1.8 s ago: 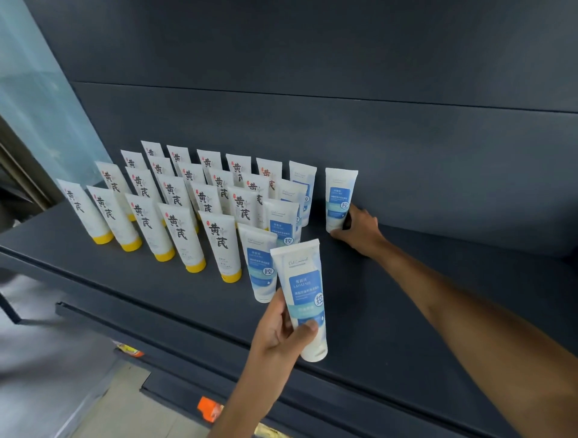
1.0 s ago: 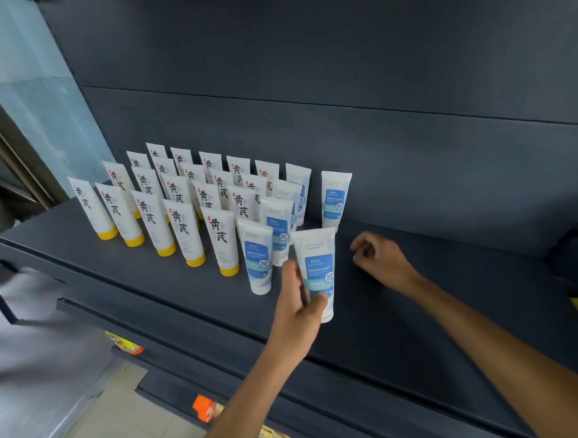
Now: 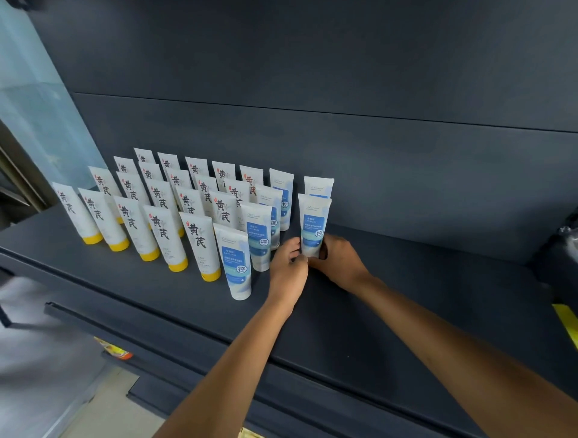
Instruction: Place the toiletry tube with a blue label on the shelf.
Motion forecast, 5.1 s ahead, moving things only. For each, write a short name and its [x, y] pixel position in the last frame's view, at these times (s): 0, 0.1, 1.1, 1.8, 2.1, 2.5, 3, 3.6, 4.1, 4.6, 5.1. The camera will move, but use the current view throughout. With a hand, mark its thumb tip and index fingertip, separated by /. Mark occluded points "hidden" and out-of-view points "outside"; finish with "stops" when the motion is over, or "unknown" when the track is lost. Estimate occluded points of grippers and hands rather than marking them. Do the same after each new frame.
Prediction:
white tube with blue label: hidden hidden outside outside outside outside outside outside outside outside [368, 290]
white tube with blue label: hidden hidden outside outside outside outside outside outside outside outside [200, 299]
left hand: [299, 259]/[303, 239] [300, 258]/[308, 240] outside outside outside outside outside outside outside [21, 435]/[64, 390] [218, 334]/[234, 289]
right hand: [306, 260]/[312, 250] [304, 260]/[312, 251] [275, 417]/[275, 396] outside outside outside outside outside outside outside [347, 313]/[359, 278]

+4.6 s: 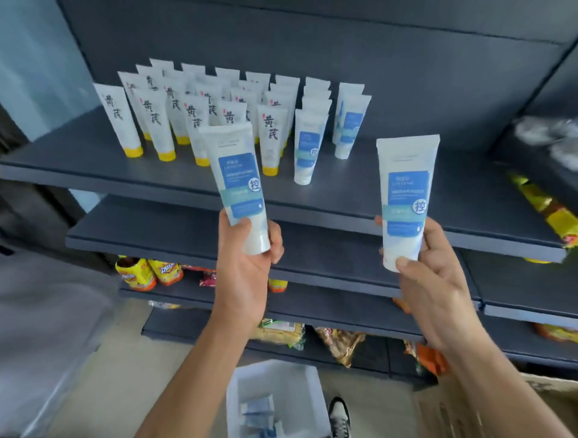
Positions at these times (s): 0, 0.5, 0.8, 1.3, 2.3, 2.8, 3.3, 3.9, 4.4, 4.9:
white tube with blue label: [406, 200] [452, 119] [397, 124] [364, 127] [362, 113] stops
white tube with blue label: [238, 187] [339, 138] [330, 145] [318, 155] [331, 149] [360, 154] [356, 153] [353, 149] stops
left hand: [254, 220]/[260, 202] [349, 166]/[336, 148] [338, 171]/[325, 161] [331, 182]/[310, 173] [338, 176]/[323, 154] [348, 177]/[353, 151] [347, 177]/[345, 167] [342, 175]/[343, 167] [335, 189]/[325, 170] [250, 284]/[243, 268]
right hand: [397, 265]/[395, 218] [410, 164]/[418, 138] [376, 163]/[377, 136] [348, 163]/[346, 144] [364, 171]/[369, 157] [359, 190]/[355, 179] [351, 185]/[353, 179] [348, 182]/[353, 177] [358, 194]/[361, 184] [319, 292]/[320, 275]

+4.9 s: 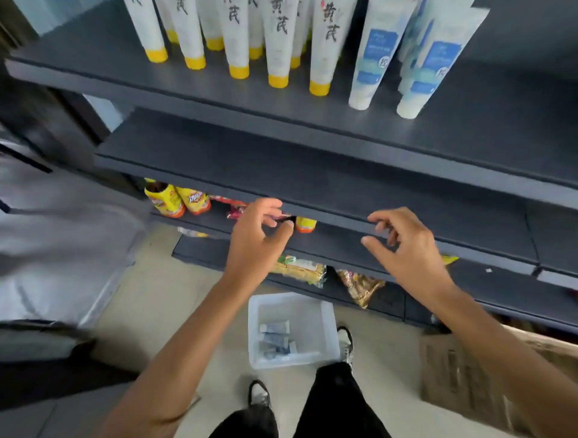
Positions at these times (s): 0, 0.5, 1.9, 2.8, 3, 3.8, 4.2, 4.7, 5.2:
white tube with blue label: hidden hidden [271, 365] [283, 323] [285, 321] outside outside outside outside
white tube with blue label: [275, 340] [275, 340] [274, 343] [265, 302] [261, 282] [329, 185] [411, 136] [444, 117] [464, 102]
left hand: [286, 227]/[279, 209] [256, 323]/[243, 309] [263, 347]/[263, 338] [268, 318]/[255, 315] [269, 304]/[254, 300] [361, 217]/[350, 187] [461, 158]/[444, 133] [493, 124]/[486, 101] [514, 102]/[498, 87]
right hand: [362, 244]/[365, 225] [309, 331]/[315, 308] [282, 374]/[282, 369] [299, 330]/[301, 318] [311, 318]/[309, 298] [489, 212]/[492, 182] [568, 130]/[542, 97] [511, 83]/[527, 68] [485, 58]/[504, 56]

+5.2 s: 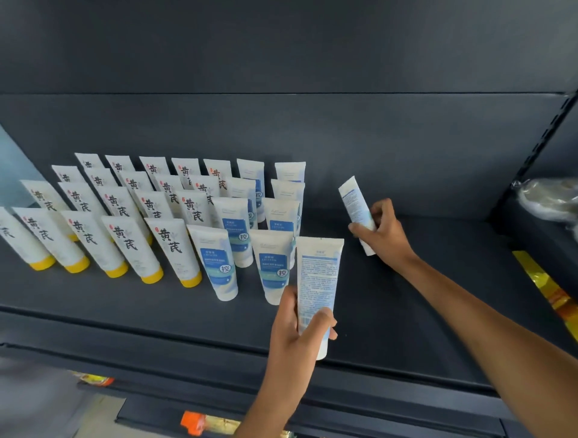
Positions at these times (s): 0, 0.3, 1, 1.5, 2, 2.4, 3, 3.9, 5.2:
white tube with blue label: [359, 214] [354, 199] [334, 193] [330, 191] [331, 193] [331, 182] stops
white tube with blue label: [317, 291] [332, 292] [320, 301] [313, 299] [319, 298] [330, 288] [366, 262] [342, 222] [332, 214]
left hand: [336, 317]/[329, 289] [350, 318]/[336, 292] [346, 325]/[323, 289] [339, 320]/[318, 284] [343, 318]/[327, 285] [363, 316]/[336, 288] [371, 275]/[371, 260] [343, 246]/[336, 231] [334, 270]/[318, 247]
right hand: [351, 222]/[370, 217] [349, 215]/[354, 204] [327, 226]/[333, 203] [324, 223]/[326, 204] [326, 227]/[330, 204] [350, 228]/[353, 217] [376, 231]/[376, 226] [335, 269]/[328, 244] [336, 265]/[349, 243]

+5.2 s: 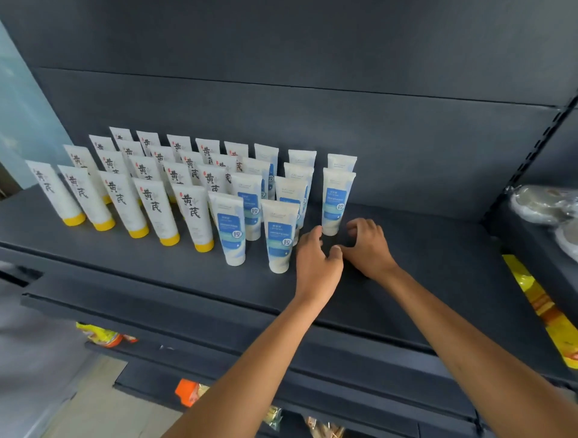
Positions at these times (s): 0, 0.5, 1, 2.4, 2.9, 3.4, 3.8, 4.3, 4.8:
white tube with blue label: hidden hidden outside outside outside outside outside [326, 338] [337, 227]
white tube with blue label: hidden hidden outside outside outside outside [62, 426] [185, 355] [221, 318]
left hand: [332, 249]/[319, 228] [255, 361]/[264, 330] outside outside outside outside/[112, 426] outside/[98, 418] [208, 354]/[229, 325] [232, 316]/[242, 291]
right hand: [335, 247]/[349, 230] [296, 325]/[313, 301] outside outside outside outside outside [319, 355]/[330, 317] [334, 256]/[336, 231]

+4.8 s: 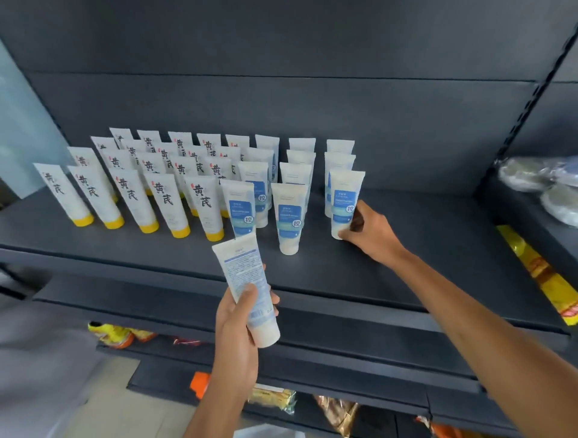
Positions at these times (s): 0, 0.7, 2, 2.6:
white tube with blue label: [344, 203] [340, 198] [342, 178] [342, 178]
white tube with blue label: [248, 288] [258, 263] [338, 220] [334, 219]
left hand: [257, 287]/[261, 267] [248, 260]/[270, 246] [334, 244]/[326, 235] [328, 243]/[319, 237]
right hand: [340, 233]/[341, 209] [340, 229]/[348, 208] [330, 254]/[329, 238] [327, 251]/[326, 233]

